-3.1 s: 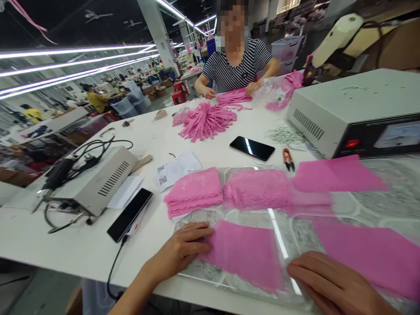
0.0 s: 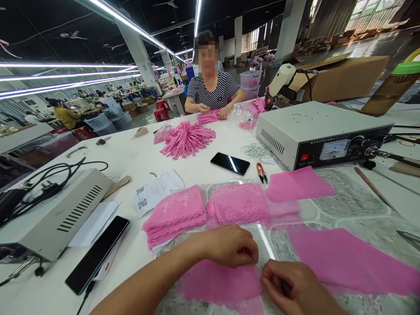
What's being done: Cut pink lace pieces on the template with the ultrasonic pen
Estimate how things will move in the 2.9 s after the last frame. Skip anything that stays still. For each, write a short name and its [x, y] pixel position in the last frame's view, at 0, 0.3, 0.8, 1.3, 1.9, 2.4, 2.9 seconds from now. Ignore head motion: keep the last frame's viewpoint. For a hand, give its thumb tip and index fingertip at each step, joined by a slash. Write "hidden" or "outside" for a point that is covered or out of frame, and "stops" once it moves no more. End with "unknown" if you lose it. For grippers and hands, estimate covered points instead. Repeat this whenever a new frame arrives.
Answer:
black ultrasonic cutting pen: [411, 240] [411, 240] [411, 240] [411, 240] [411, 240] [411, 240] outside
sheer pink mesh piece: [283, 211] [283, 211] [283, 211] [275, 211] [282, 185] [296, 182] hidden
left hand: [247, 259]/[252, 269] [243, 254]/[253, 264] [243, 256]/[255, 265] [261, 222]/[269, 224] [260, 187]/[270, 187] [266, 198]/[282, 201] [356, 260]/[384, 261]
right hand: [265, 277]/[274, 295] [264, 281]/[270, 293] [265, 285]/[266, 295] [290, 217]/[285, 216] [290, 178]/[292, 177] [331, 185]/[325, 183] outside

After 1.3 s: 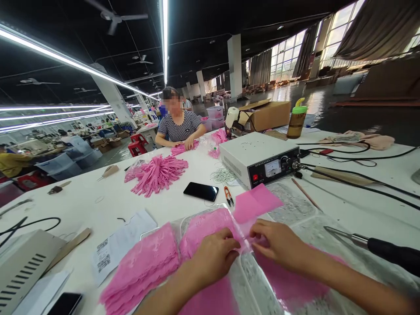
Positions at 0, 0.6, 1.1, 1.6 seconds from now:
black ultrasonic cutting pen: [387, 251] [387, 251] [387, 251] outside
sheer pink mesh piece: [245, 234] [248, 206] [256, 202] hidden
left hand: [232, 251]/[241, 251] [228, 214]/[237, 211] [234, 223]/[248, 223] [306, 268]/[323, 262]
right hand: [256, 238]/[252, 239] [251, 199]/[253, 197] [276, 201]/[274, 199] outside

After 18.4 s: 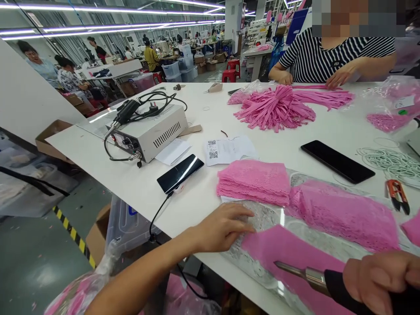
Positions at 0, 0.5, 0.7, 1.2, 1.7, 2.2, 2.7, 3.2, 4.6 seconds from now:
black ultrasonic cutting pen: hidden [334, 281] [329, 278] [313, 269] [312, 265] [314, 257] [311, 250] [343, 243] [400, 237]
left hand: [243, 228]/[256, 235] [233, 234]/[248, 243] [229, 233]/[243, 246] [226, 233]/[242, 244] [227, 235]/[242, 246] [227, 235]/[244, 246] [228, 237]/[244, 246] [225, 234]/[245, 244] [272, 252]/[278, 249]

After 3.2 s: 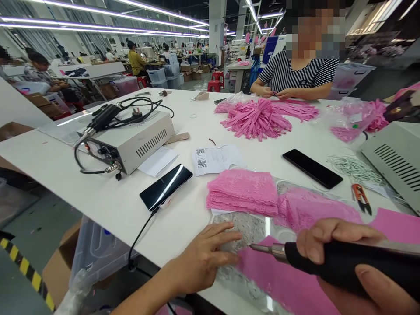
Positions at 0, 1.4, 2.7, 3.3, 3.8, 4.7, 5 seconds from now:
black ultrasonic cutting pen: [338, 262] [385, 251] [344, 261] [365, 264] outside outside outside
left hand: [218, 254]/[240, 263] [268, 270]/[272, 266] [241, 285]/[250, 276] [237, 282]/[248, 276] [291, 312]/[287, 295] outside/[286, 297] outside/[285, 295]
right hand: [361, 261]/[344, 241] [381, 237]/[368, 233] [355, 250]/[344, 241] [367, 249]/[355, 243] outside outside outside

